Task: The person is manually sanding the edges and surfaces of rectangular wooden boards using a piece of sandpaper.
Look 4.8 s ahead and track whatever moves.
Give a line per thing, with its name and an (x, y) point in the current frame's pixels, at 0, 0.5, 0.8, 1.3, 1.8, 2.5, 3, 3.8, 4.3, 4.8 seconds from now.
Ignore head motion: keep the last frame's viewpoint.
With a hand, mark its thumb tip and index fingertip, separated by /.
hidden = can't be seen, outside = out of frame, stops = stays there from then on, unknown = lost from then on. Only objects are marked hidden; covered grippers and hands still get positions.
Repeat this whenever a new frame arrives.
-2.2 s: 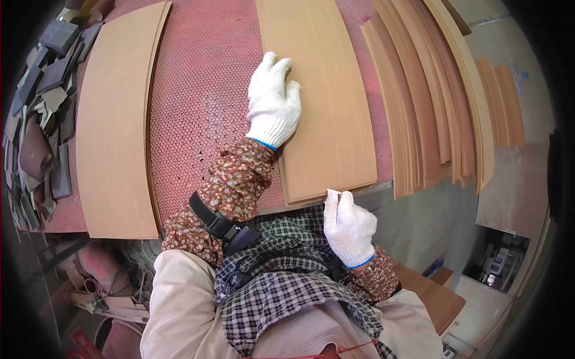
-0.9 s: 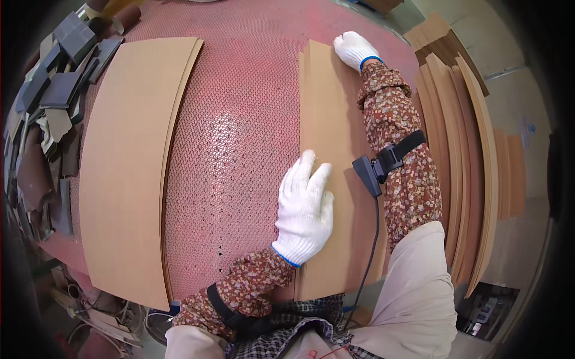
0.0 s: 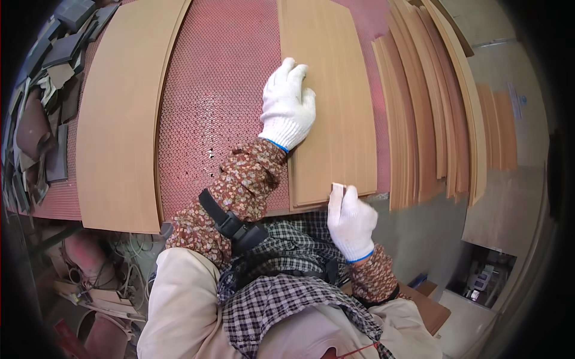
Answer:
small folded sandpaper piece: (339, 187) (323, 204) (326, 199) (331, 51) outside (331, 18) (327, 191) (365, 196) (354, 205) (353, 215)
left hand: (308, 92)/(301, 68) (297, 88)/(299, 74) (300, 83)/(303, 70) (310, 74)/(313, 53) (316, 110)/(321, 82) (311, 79)/(316, 58) (297, 79)/(302, 63) (304, 138)/(295, 107) (354, 216)/(360, 184) (354, 201)/(351, 194)
right hand: (334, 188)/(342, 198) (319, 207)/(328, 220) (320, 201)/(330, 213) (326, 54)/(332, 63) outside (322, 21)/(326, 31) (321, 192)/(331, 204) (370, 184)/(368, 204) (360, 192)/(354, 210) (354, 198)/(352, 221)

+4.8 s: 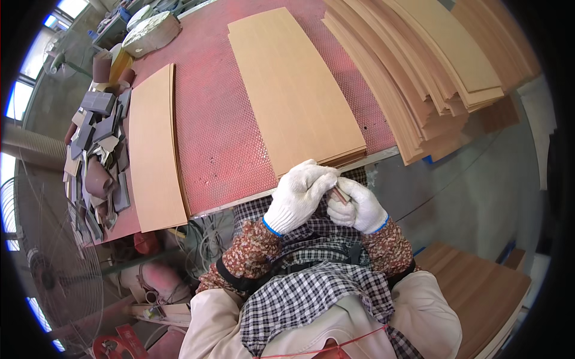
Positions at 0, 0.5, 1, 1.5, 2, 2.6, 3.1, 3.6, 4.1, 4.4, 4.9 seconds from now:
small folded sandpaper piece: (341, 193) (343, 197) (339, 195) (328, 199) (281, 200) (263, 221) (267, 213) (269, 211) (265, 210) (292, 181) (353, 129)
left hand: (331, 179)/(333, 174) (337, 186)/(333, 178) (329, 179)/(329, 179) (308, 147)/(320, 157) (247, 127)/(272, 128) (235, 132)/(252, 133) (237, 135)/(251, 144) (239, 136)/(250, 147) (250, 136)/(271, 134) (255, 136)/(264, 135) (281, 154)/(262, 141)
right hand: (339, 177)/(342, 199) (339, 178)/(342, 201) (337, 180)/(343, 202) (326, 192)/(320, 201) (276, 210)/(287, 205) (271, 223)/(272, 212) (266, 220)/(269, 208) (270, 217)/(274, 209) (264, 217)/(274, 208) (290, 187)/(297, 181) (351, 129)/(359, 135)

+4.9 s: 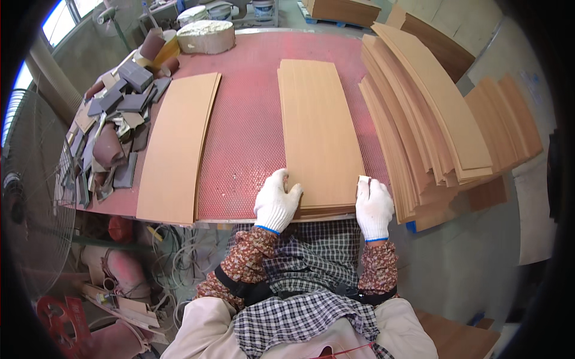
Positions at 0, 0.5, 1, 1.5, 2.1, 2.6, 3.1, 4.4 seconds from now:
small folded sandpaper piece: (364, 181) (326, 180) (205, 203) (190, 207) (362, 196) (361, 197) (350, 120) (347, 105)
thin rectangular wooden board: (320, 127) (281, 130) (182, 148) (184, 142) (178, 126) stops
left hand: (300, 187)/(284, 170) (232, 174)/(236, 172) (161, 195)/(150, 190) (153, 190)/(141, 182) (295, 142)/(281, 128) (302, 153)/(289, 132) (305, 168)/(297, 145) (304, 163)/(296, 141)
right hand: (363, 181)/(367, 188) (328, 175)/(325, 180) (199, 210)/(205, 207) (187, 210)/(197, 208) (359, 196)/(366, 205) (358, 197)/(365, 205) (346, 121)/(354, 127) (345, 106)/(352, 112)

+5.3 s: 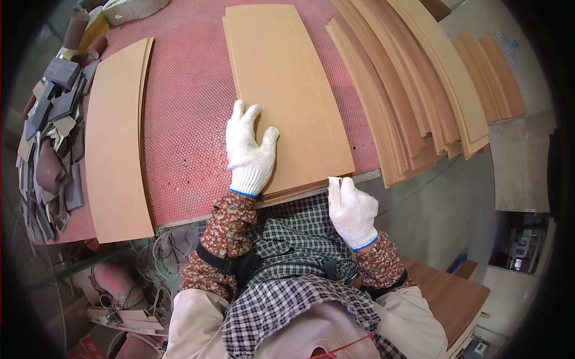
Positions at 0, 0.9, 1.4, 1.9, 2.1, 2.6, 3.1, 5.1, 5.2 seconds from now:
small folded sandpaper piece: (335, 180) (287, 21) (287, 12) (316, 82) (329, 133) (328, 182) (315, 136) (331, 162) (330, 166)
left hand: (269, 132)/(253, 109) (280, 176)/(272, 153) (280, 179)/(272, 158) (284, 144)/(275, 127) (278, 137)/(270, 121) (277, 131)/(270, 116) (276, 135)/(269, 120) (279, 125)/(277, 112) (278, 125)/(276, 113)
right hand: (331, 184)/(341, 194) (283, 25)/(290, 29) (284, 14)/(292, 17) (313, 84)/(322, 91) (325, 138)/(335, 142) (324, 185)/(335, 195) (312, 139)/(323, 147) (325, 162)/(336, 166) (325, 170)/(335, 174)

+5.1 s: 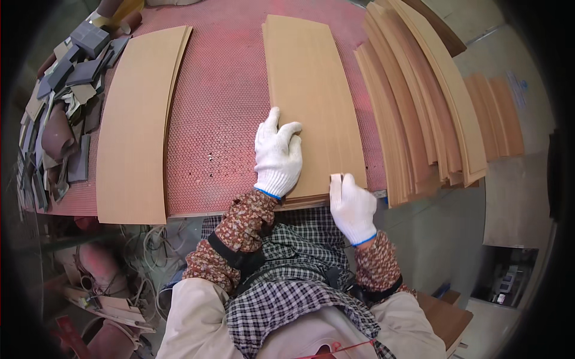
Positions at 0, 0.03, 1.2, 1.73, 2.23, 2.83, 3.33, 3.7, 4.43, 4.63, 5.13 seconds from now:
small folded sandpaper piece: (337, 177) (335, 181) (303, 83) (284, 27) (291, 38) (318, 148) (315, 195) (306, 199) (298, 54) (294, 49) (267, 47)
left hand: (296, 139)/(296, 127) (295, 139)/(294, 128) (290, 148)/(285, 123) (287, 156)/(285, 128) (295, 155)/(291, 128) (288, 142)/(283, 122) (282, 140)/(281, 126) (279, 146)/(280, 133) (299, 181)/(301, 158) (306, 212)/(309, 187) (287, 186)/(288, 160)
right hand: (333, 176)/(341, 181) (332, 183)/(339, 189) (301, 86)/(308, 92) (283, 29)/(287, 33) (291, 40)/(296, 45) (314, 152)/(322, 158) (312, 198)/(321, 207) (303, 200)/(313, 209) (293, 59)/(297, 63) (292, 53)/(296, 57) (266, 50)/(271, 54)

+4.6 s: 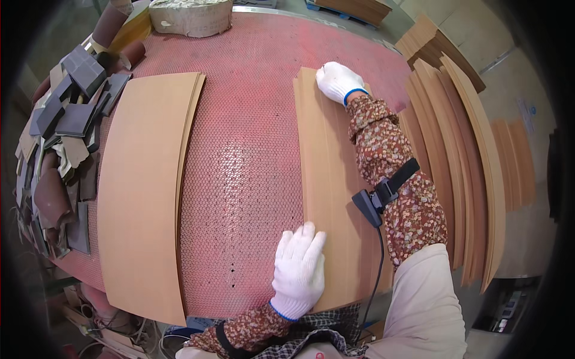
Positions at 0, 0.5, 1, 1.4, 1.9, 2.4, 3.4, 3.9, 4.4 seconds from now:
small folded sandpaper piece: (322, 68) (295, 64) (323, 120) (324, 233) (378, 224) (359, 232) (193, 241) (174, 238) (296, 239)
thin rectangular wooden board: (341, 171) (341, 171) (341, 171) (341, 171) (362, 166) (356, 164) (153, 164) (147, 158) (144, 144)
left hand: (315, 256)/(321, 233) (300, 224)/(303, 198) (304, 180)/(306, 161) (299, 175)/(301, 158) (301, 194)/(300, 180) (282, 205)/(268, 187) (129, 220)/(116, 210) (117, 216)/(109, 207) (152, 202)/(141, 183)
right hand: (319, 72)/(325, 77) (293, 68)/(299, 72) (318, 123)/(327, 131) (316, 237)/(325, 246) (377, 226)/(379, 230) (359, 235)/(361, 239) (189, 252)/(192, 241) (173, 243)/(186, 234) (297, 249)/(297, 240)

